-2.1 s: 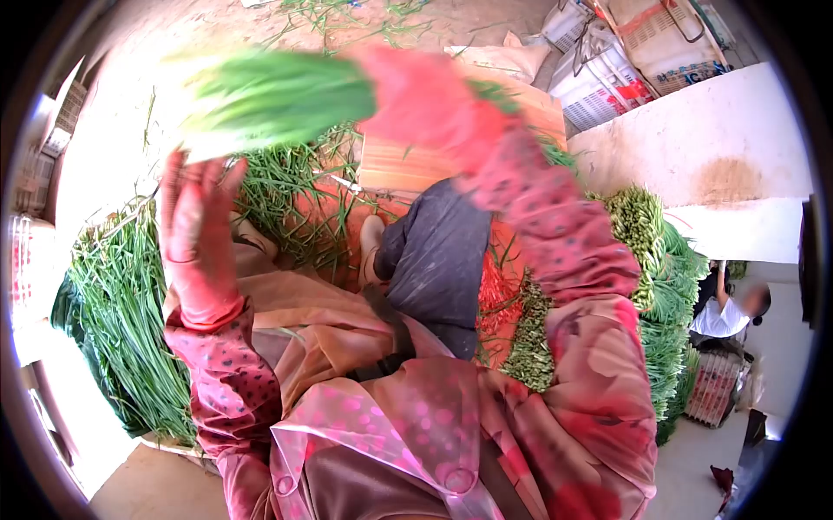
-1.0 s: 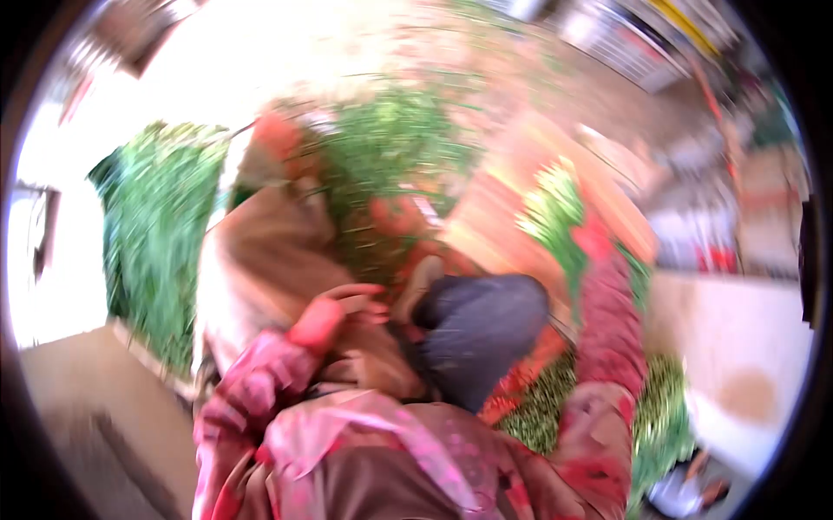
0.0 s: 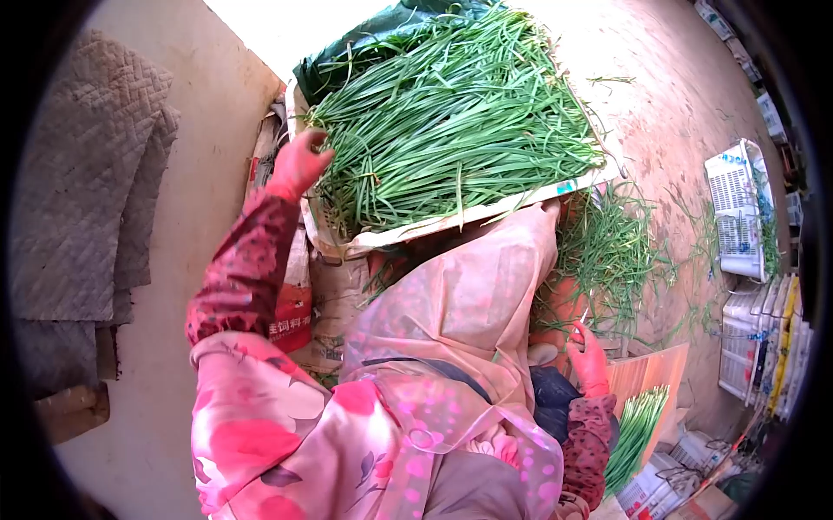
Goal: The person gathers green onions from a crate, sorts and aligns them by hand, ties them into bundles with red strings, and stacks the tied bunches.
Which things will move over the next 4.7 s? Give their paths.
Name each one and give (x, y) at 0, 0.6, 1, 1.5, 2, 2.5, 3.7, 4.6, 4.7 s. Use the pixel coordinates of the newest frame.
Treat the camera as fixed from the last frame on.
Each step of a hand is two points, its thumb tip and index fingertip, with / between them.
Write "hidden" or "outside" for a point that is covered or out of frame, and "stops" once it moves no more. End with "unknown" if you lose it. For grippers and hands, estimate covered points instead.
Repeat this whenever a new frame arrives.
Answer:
bunch of long green onions: hidden hidden (421, 176) (423, 164) (426, 172) (426, 171) (566, 306) (581, 320) (585, 310)
left hand: (330, 149)/(324, 134) (346, 211)/(346, 175) (344, 180)/(345, 174) (378, 217)/(370, 209) (374, 178)/(353, 170) (398, 192)/(365, 162) (557, 289)/(579, 301) (578, 336)/(584, 328) (573, 336)/(577, 328)
right hand: (569, 344)/(577, 322) (538, 339)/(547, 317) (540, 301)/(543, 276) (394, 183)/(382, 186) (421, 190)/(413, 181) (408, 195)/(397, 194) (534, 376)/(526, 348) (604, 334)/(601, 311) (602, 319)/(606, 302)

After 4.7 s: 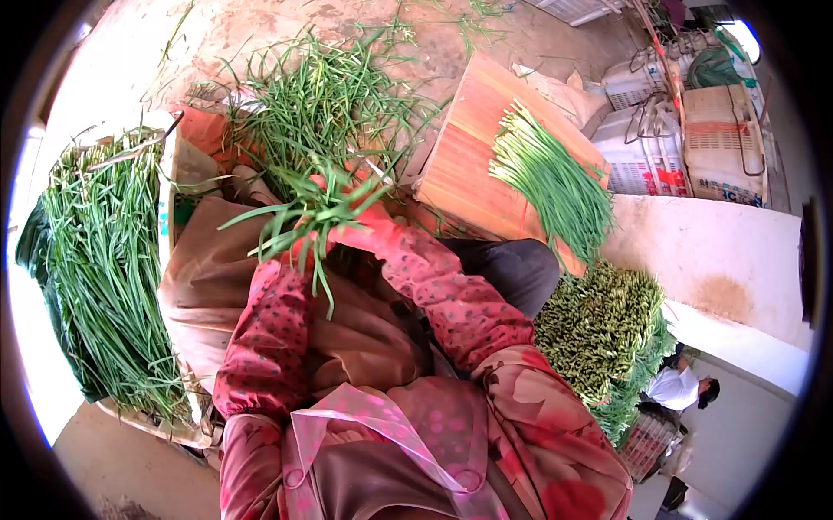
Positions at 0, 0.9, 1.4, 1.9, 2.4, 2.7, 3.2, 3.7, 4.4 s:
bunch of long green onions: (319, 214) (319, 276) (266, 334) (267, 385) (278, 369) (302, 398) (280, 376) (277, 372) (251, 351)
left hand: (351, 234)/(352, 215) (301, 244)/(336, 257) (282, 404)/(285, 404) (286, 453)/(286, 445) (286, 438)/(281, 411) (274, 452)/(271, 422) (274, 452)/(276, 443) (278, 449)/(277, 443) (253, 438)/(252, 426)
right hand: (326, 209)/(316, 185) (312, 325)/(290, 303) (305, 265)/(307, 258) (283, 333)/(246, 291) (302, 207)/(313, 179) (274, 398)/(270, 398) (317, 337)/(328, 330) (336, 241)/(342, 237) (315, 305)/(314, 298)

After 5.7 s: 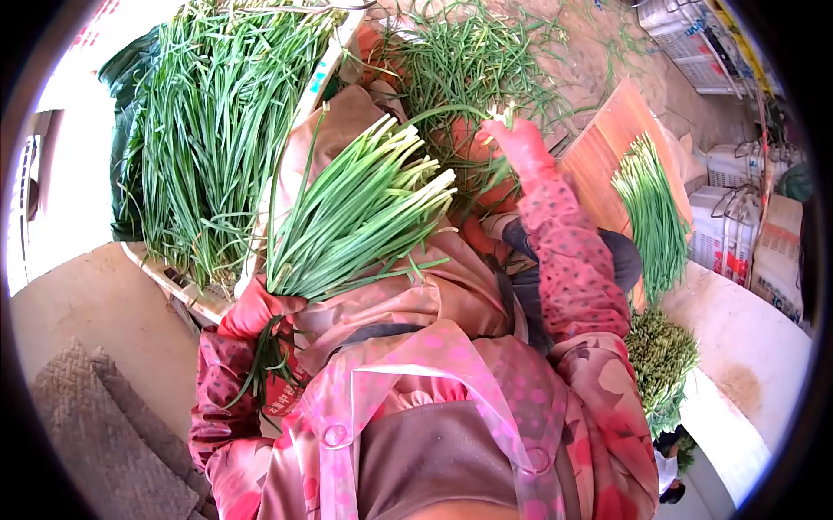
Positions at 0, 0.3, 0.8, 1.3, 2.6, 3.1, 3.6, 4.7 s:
bunch of long green onions: (341, 227) (338, 235) (345, 236) (360, 239) (379, 190) (413, 242) (442, 248) (410, 255)
left hand: (301, 305)/(302, 293) (305, 308)/(305, 303) (308, 309)/(308, 300) (321, 308)/(324, 304) (335, 273)/(339, 259) (342, 344)/(340, 286) (427, 282)/(433, 246) (401, 285)/(406, 268)
right hand: (484, 123)/(482, 134) (411, 188)/(414, 177) (376, 134)/(384, 143) (447, 85)/(444, 105) (487, 195)/(467, 209) (451, 153)/(410, 144) (459, 149)/(405, 159) (488, 113)/(482, 124)

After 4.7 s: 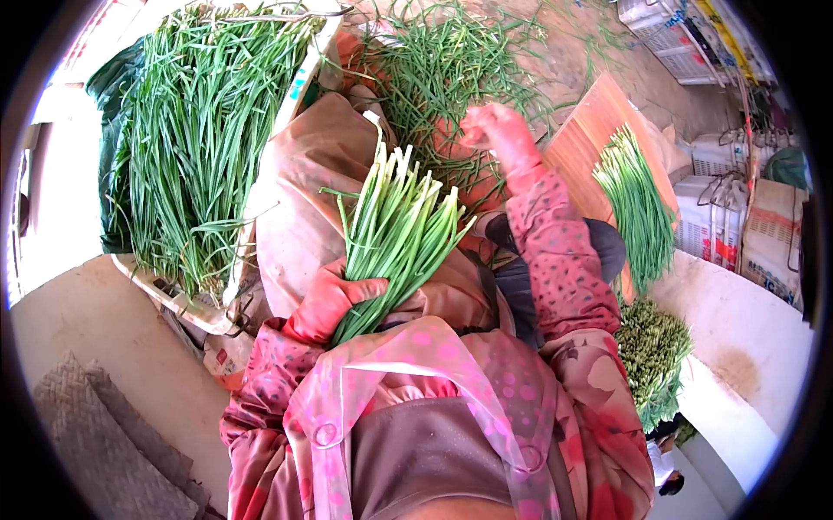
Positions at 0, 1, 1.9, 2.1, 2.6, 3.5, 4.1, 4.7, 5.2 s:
bunch of long green onions: (391, 253) (388, 256) (386, 259) (383, 264) (387, 262) (399, 264) (401, 263) (391, 257) (368, 241)
left hand: (383, 283)/(388, 267) (380, 291)/(392, 266) (367, 280)/(378, 262) (362, 281)/(376, 264) (365, 285)/(379, 263) (381, 301)/(388, 270) (383, 301)/(392, 273) (376, 292)/(381, 264) (357, 283)/(360, 257)
right hand: (463, 111)/(458, 123) (443, 75)/(433, 88) (422, 161)/(421, 170) (516, 77)/(508, 83) (432, 131)/(435, 129) (421, 201)/(412, 191) (494, 162)/(479, 167) (453, 209)/(454, 208) (510, 145)/(516, 125)

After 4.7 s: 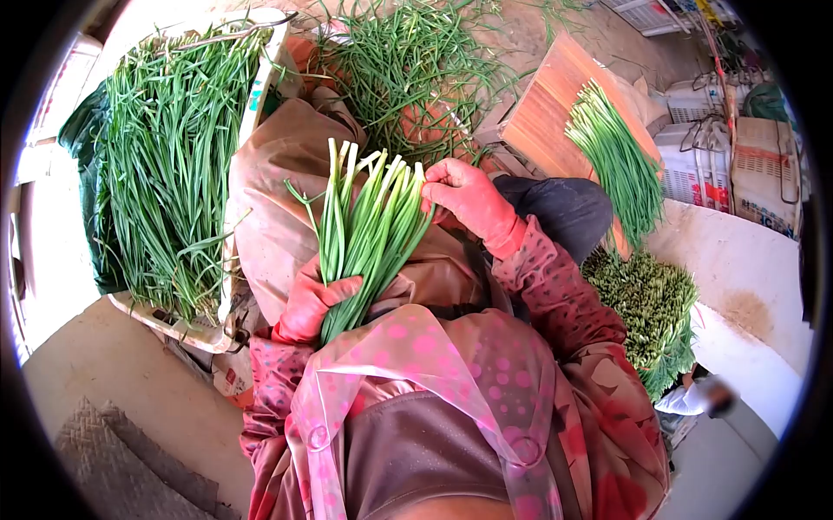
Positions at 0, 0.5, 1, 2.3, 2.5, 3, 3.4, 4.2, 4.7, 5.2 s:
bunch of long green onions: (367, 244) (343, 233) (356, 237) (455, 141) (459, 109) (382, 117) (373, 142) (369, 240) (469, 102) (594, 277)
left hand: (358, 282)/(359, 253) (336, 275)/(338, 250) (343, 223)/(336, 180) (443, 116)/(432, 50) (414, 164)/(404, 122) (389, 170)/(426, 178) (365, 260)/(372, 247) (313, 344)/(292, 309) (390, 277)/(391, 275) (542, 312)/(532, 305)
right hand: (421, 187)/(423, 186) (468, 114)/(474, 95) (368, 146)/(360, 129) (474, 26)/(478, 17) (505, 18)/(509, 14) (378, 248)/(371, 237) (400, 195)/(388, 178) (468, 161)/(471, 153) (367, 269)/(330, 240) (578, 279)/(582, 235)

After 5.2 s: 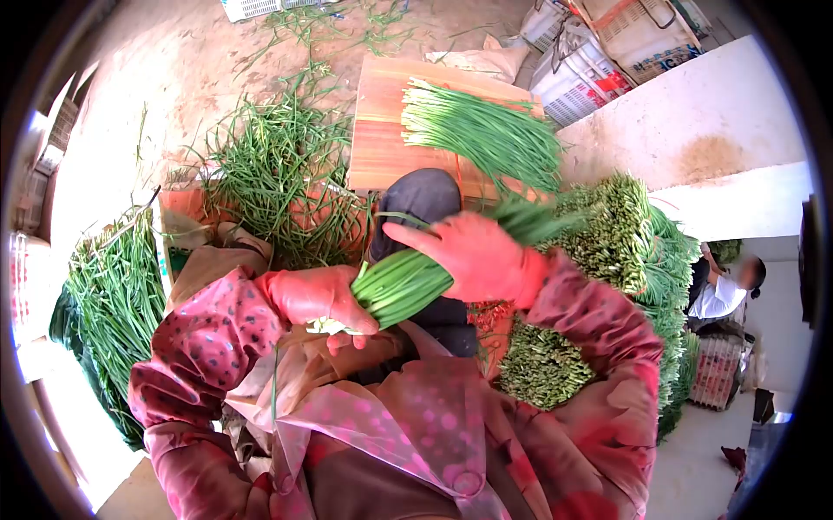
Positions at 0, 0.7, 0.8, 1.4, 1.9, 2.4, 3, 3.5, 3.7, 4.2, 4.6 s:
bunch of trimmed green onions: (484, 130) (484, 130) (484, 130) (484, 130) (470, 117) (466, 149) (469, 148) stops
bunch of long green onions: (436, 266) (467, 127) (462, 126) (464, 125) (466, 122) (467, 145) (473, 146) (472, 139) (473, 139) (472, 140) (480, 141)
red string: (459, 175) (459, 175) (459, 175) (459, 175) (459, 175) (459, 175) (459, 175) (459, 175) (459, 175) (458, 170) (449, 124)
left hand: (373, 333)/(377, 328) (337, 264)/(343, 262) (331, 275)/(336, 272) (335, 241)/(324, 207) (442, 137)/(458, 115) (434, 149)/(450, 108) (430, 148)/(445, 110) (442, 151)/(446, 110) (444, 148)/(446, 109) (445, 156)/(444, 107) (450, 131)/(445, 111)
right hand: (429, 276)/(394, 238) (477, 128)/(474, 100) (472, 134)/(472, 101) (426, 132)/(421, 95) (459, 89)/(464, 81) (453, 118)/(449, 117) (451, 185)/(459, 187) (474, 132)/(465, 133) (450, 146)/(452, 135) (466, 151)/(467, 155) (456, 117)/(460, 118)

